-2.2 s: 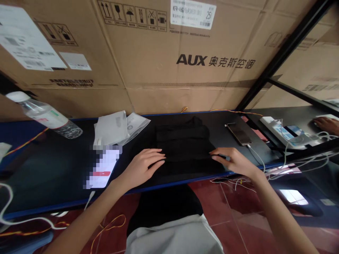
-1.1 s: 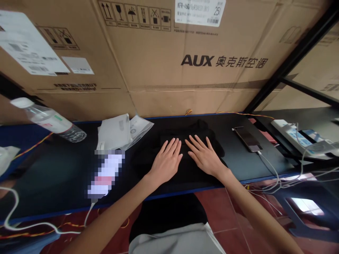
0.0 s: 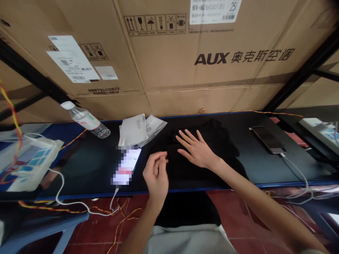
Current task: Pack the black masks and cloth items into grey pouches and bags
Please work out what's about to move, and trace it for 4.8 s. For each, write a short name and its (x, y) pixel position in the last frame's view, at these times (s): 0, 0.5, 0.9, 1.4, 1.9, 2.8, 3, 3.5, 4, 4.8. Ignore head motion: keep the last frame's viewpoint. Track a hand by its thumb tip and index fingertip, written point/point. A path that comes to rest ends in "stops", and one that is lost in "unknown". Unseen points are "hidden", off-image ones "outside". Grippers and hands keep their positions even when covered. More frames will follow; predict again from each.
black cloth mask: (191, 150) (189, 149) (196, 143) (206, 143) (204, 142) (225, 137) (227, 136) (225, 142) (219, 144) (187, 141)
left hand: (163, 156)/(166, 152) (168, 148)/(166, 148) (183, 146)/(181, 133) (192, 148)/(194, 142) (183, 139)/(174, 134) (217, 139)/(223, 133) (222, 145)/(227, 135) (219, 138)/(219, 130) (218, 135)/(220, 137) (180, 132)/(183, 132)
right hand: (181, 151)/(177, 137) (181, 148)/(175, 140) (185, 150)/(179, 140) (222, 144)/(221, 134) (199, 142)/(193, 135) (222, 141)/(225, 134) (230, 140)/(234, 135) (228, 139)/(231, 142) (230, 142)/(227, 135) unknown

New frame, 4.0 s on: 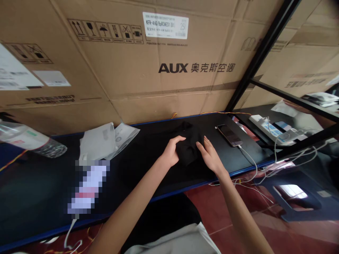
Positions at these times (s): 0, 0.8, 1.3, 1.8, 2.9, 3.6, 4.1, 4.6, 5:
black cloth mask: (189, 146) (159, 147) (159, 147) (173, 128) (175, 147) (159, 156) (151, 159) (152, 162) (157, 164)
grey zip pouch: (125, 135) (125, 135) (125, 135) (123, 137) (137, 146) (128, 154) (120, 156) (123, 157) (128, 164)
left hand: (186, 139)/(189, 140) (150, 140)/(154, 140) (154, 143)/(155, 136) (122, 146)/(123, 145) (151, 148)/(154, 149) (140, 154)/(141, 153) (132, 155)/(135, 157) (107, 153)/(113, 148) (106, 152)/(124, 147)

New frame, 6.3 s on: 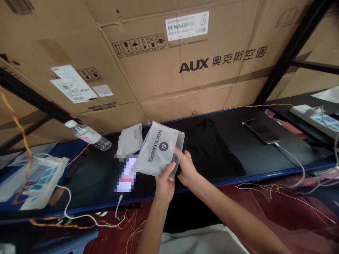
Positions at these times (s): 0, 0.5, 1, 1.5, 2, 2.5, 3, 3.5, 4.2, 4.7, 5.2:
black cloth mask: (177, 164) (172, 161) (171, 151) (171, 154) hidden hidden hidden hidden hidden hidden hidden
grey zip pouch: (161, 150) (159, 154) (164, 152) (166, 154) (165, 155) (172, 152) (173, 151) (173, 151) (173, 152) (174, 154) (174, 155)
left hand: (174, 162)/(163, 151) (162, 162)/(157, 154) (173, 165)/(176, 158) (175, 171)/(169, 180) (170, 176)/(154, 162) (163, 168)/(162, 173) (171, 165)/(163, 156) (166, 164)/(163, 158) (159, 169)/(161, 176) (168, 174)/(169, 183) (168, 161)/(174, 166)
right hand: (170, 146)/(172, 148) (170, 143)/(164, 148) (168, 141)/(167, 146) (182, 151)/(187, 141) (181, 155)/(178, 145) (189, 159)/(193, 153) (188, 153)/(190, 143) (185, 154)/(187, 149) (194, 150)/(195, 146) (196, 151)/(196, 154) (183, 148)/(188, 151)

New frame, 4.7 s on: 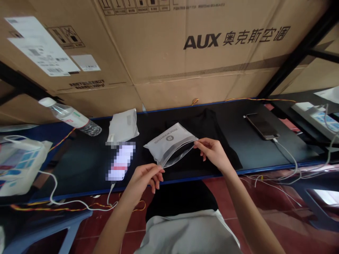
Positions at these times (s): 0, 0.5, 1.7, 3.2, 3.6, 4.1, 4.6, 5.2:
grey zip pouch: (171, 145) (170, 145) (166, 153) hidden (231, 105) (231, 103) (230, 108) (230, 108)
left hand: (163, 166)/(164, 174) (164, 151)/(169, 157) (180, 165)/(178, 158) (125, 156)/(129, 155) (210, 120)/(210, 115) (219, 108)/(220, 109) (194, 111)/(194, 110) (130, 132)/(126, 132)
right hand: (195, 143)/(193, 146) (181, 139)/(185, 142) (181, 152)/(182, 153) unknown

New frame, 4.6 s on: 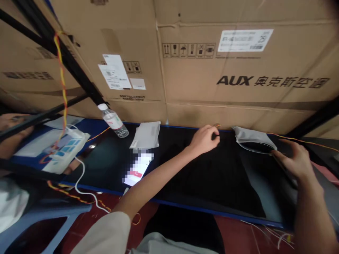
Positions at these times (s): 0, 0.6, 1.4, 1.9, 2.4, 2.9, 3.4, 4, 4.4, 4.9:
grey zip pouch: (147, 135) (143, 133) (162, 129) (199, 136) (195, 135) (191, 136) (157, 126) (144, 136) stops
black cloth mask: (212, 171) (212, 171) (212, 171) (212, 171) (212, 171) (212, 171) (212, 171) (212, 171) (212, 171) (205, 162)
left hand: (217, 137)/(217, 135) (153, 141)/(149, 140) (153, 134)/(155, 133) (191, 140)/(195, 138) (187, 138)/(187, 133) (177, 133)/(180, 129) (145, 133)/(149, 124) (165, 165)/(162, 163) (163, 167)/(162, 158) (190, 143)/(189, 141)
right hand: (271, 148)/(277, 141) (204, 147)/(200, 143) (199, 147)/(197, 146) (203, 138)/(202, 144) (203, 140)/(204, 151) (205, 140)/(207, 149) (208, 143)/(210, 146) (203, 159)/(202, 153) (186, 189)/(185, 173) (227, 142)/(228, 134)

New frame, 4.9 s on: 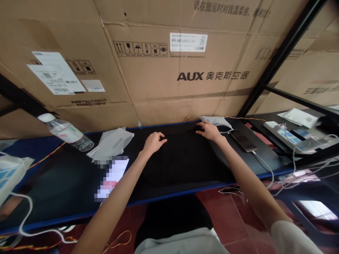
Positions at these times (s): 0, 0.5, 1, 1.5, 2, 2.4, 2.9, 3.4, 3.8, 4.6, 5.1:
black cloth mask: (183, 154) (182, 153) (186, 155) (186, 156) (188, 156) (188, 157) (189, 157) (188, 155) (188, 157) (188, 161) (189, 160)
left hand: (166, 140)/(164, 138) (167, 137)/(165, 136) (163, 149)/(168, 150) (164, 157)/(170, 155) (167, 179)/(175, 166) (167, 170)/(172, 166) (166, 180)/(172, 173) (167, 148)/(171, 145) (167, 155)/(172, 152) (163, 170)/(168, 166) (170, 179)/(173, 173)
right hand: (197, 131)/(196, 125) (201, 128)/(196, 126) (212, 145)/(206, 144) (214, 155)/(204, 150) (220, 176)/(218, 175) (224, 177)/(219, 174) (223, 175)/(219, 174) (207, 146)/(201, 143) (208, 151)/(202, 148) (223, 164)/(219, 162) (225, 164)/(225, 163)

